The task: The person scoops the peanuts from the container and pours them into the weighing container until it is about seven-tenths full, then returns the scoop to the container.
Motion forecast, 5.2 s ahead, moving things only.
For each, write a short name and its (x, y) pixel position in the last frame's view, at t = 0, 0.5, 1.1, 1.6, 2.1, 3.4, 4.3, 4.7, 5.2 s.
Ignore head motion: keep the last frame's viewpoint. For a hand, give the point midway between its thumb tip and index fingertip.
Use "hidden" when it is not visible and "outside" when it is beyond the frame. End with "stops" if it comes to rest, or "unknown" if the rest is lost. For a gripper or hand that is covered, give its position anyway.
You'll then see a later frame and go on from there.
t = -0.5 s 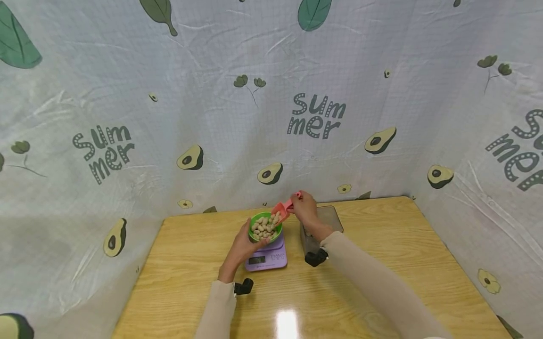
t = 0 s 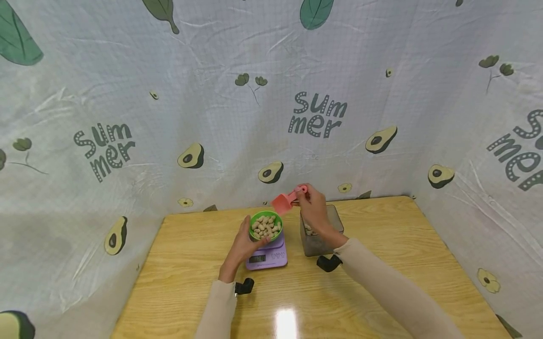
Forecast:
pink plastic scoop: (284, 202) (315, 204) (325, 217) (316, 219) (314, 224) (325, 218) (332, 210) (322, 205) (299, 203)
left hand: (255, 226) (265, 213) (308, 219) (307, 220) (307, 220) (306, 221) (300, 219) (284, 215) (259, 217)
right hand: (291, 191) (333, 194) (331, 201) (312, 207) (314, 211) (338, 206) (348, 200) (339, 194) (315, 192)

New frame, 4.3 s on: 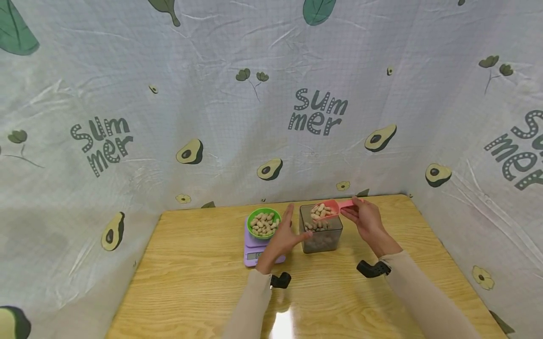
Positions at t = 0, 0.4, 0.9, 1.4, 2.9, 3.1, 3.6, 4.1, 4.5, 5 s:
pink plastic scoop: (331, 208) (322, 202) (298, 200) (281, 206) (324, 200) (324, 208) (314, 217) (314, 221) stops
left hand: (299, 217) (283, 212) (259, 214) (252, 223) (278, 213) (297, 213) (307, 215) stops
right hand: (347, 198) (339, 192) (315, 189) (294, 194) (342, 189) (336, 192) (311, 204) (310, 208) (311, 208) (316, 210)

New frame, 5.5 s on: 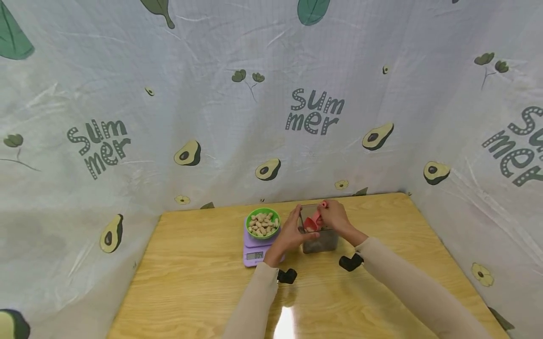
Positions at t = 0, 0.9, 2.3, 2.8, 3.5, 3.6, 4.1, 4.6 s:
pink plastic scoop: (313, 222) (319, 214) (313, 196) (293, 202) (276, 210) (273, 210) (279, 200) (314, 198)
left hand: (306, 217) (306, 218) (274, 208) (258, 215) (253, 226) (253, 226) (252, 226) (252, 222)
right hand: (315, 209) (335, 203) (331, 187) (311, 191) (287, 196) (285, 195) (283, 189) (329, 185)

